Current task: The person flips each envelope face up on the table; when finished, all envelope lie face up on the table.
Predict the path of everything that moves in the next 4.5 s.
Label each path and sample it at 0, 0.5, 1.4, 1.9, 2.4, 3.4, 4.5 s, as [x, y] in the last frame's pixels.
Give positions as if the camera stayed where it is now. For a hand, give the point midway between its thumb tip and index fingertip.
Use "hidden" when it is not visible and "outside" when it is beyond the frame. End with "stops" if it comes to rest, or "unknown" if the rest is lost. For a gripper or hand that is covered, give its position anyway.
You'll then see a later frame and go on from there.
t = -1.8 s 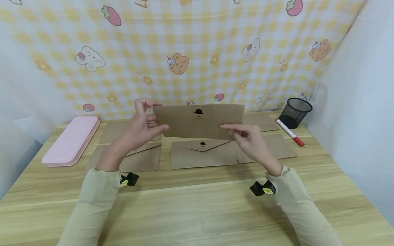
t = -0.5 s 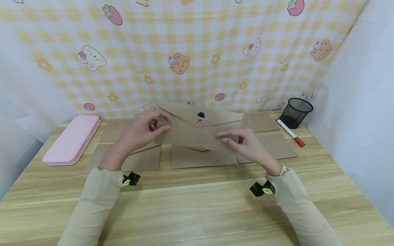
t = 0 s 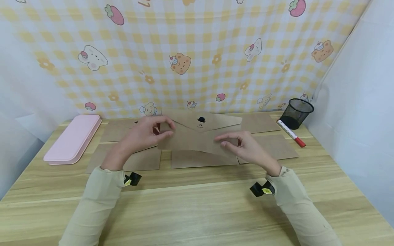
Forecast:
brown paper envelope with hat logo: [200, 133] [199, 137] [200, 136] [200, 124] [203, 114] [205, 109] [199, 124]
left hand: [170, 133] [174, 140] [176, 139] [176, 129] [180, 125] [182, 113] [176, 124]
right hand: [217, 143] [216, 146] [216, 144] [216, 136] [221, 124] [222, 114] [218, 126]

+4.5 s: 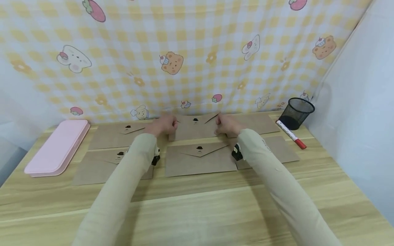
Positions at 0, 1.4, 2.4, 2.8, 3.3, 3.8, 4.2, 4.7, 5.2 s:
brown paper envelope with hat logo: [271, 149] [271, 149] [258, 167] [260, 169] [260, 169] [260, 170] [259, 170] [258, 170] [256, 170]
brown paper envelope with hat logo: [201, 159] [201, 159] [189, 166] [190, 166] [190, 166] [190, 166] [190, 166] [190, 166] [186, 172]
left hand: [169, 128] [222, 157] [248, 168] [248, 170] [245, 173] [244, 170] [245, 168] [244, 165] [240, 162]
right hand: [215, 128] [274, 136] [255, 152] [256, 153] [256, 152] [256, 152] [255, 152] stops

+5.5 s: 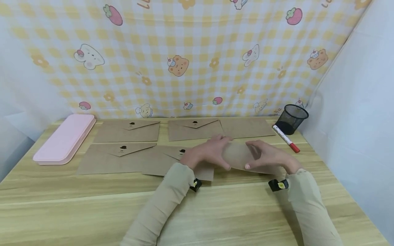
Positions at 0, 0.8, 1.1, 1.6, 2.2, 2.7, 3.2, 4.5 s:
brown paper envelope with hat logo: [246, 157] [244, 157] [243, 157] [242, 156] [238, 155] [235, 154] stops
right hand: [245, 155] [245, 159] [244, 158] [244, 157] [240, 156] [239, 153] [234, 154] [233, 155]

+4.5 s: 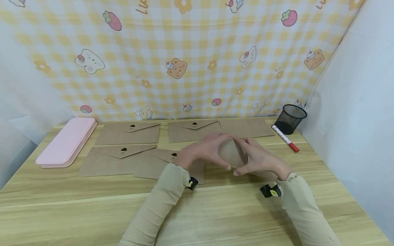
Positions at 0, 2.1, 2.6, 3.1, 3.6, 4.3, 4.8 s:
brown paper envelope with hat logo: [233, 154] [227, 129] [224, 117] [231, 123] [232, 136] [231, 150] [230, 151]
left hand: [231, 151] [201, 105] [191, 105] [201, 114] [203, 130] [207, 149] [207, 151]
right hand: [232, 155] [251, 130] [247, 121] [255, 121] [248, 137] [247, 149] [249, 151]

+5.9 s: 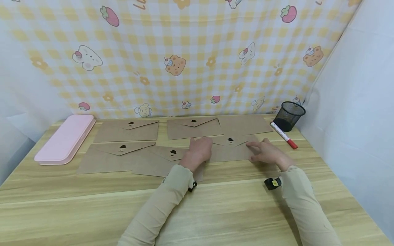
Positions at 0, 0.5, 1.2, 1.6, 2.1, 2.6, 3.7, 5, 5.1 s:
brown paper envelope with hat logo: [245, 124] [245, 124] [245, 124] [245, 124] [245, 124] [245, 124] [245, 124] [233, 99] [231, 98]
left hand: [206, 153] [206, 152] [207, 151] [208, 151] [208, 151] [207, 149] [217, 127] [229, 124] [229, 126]

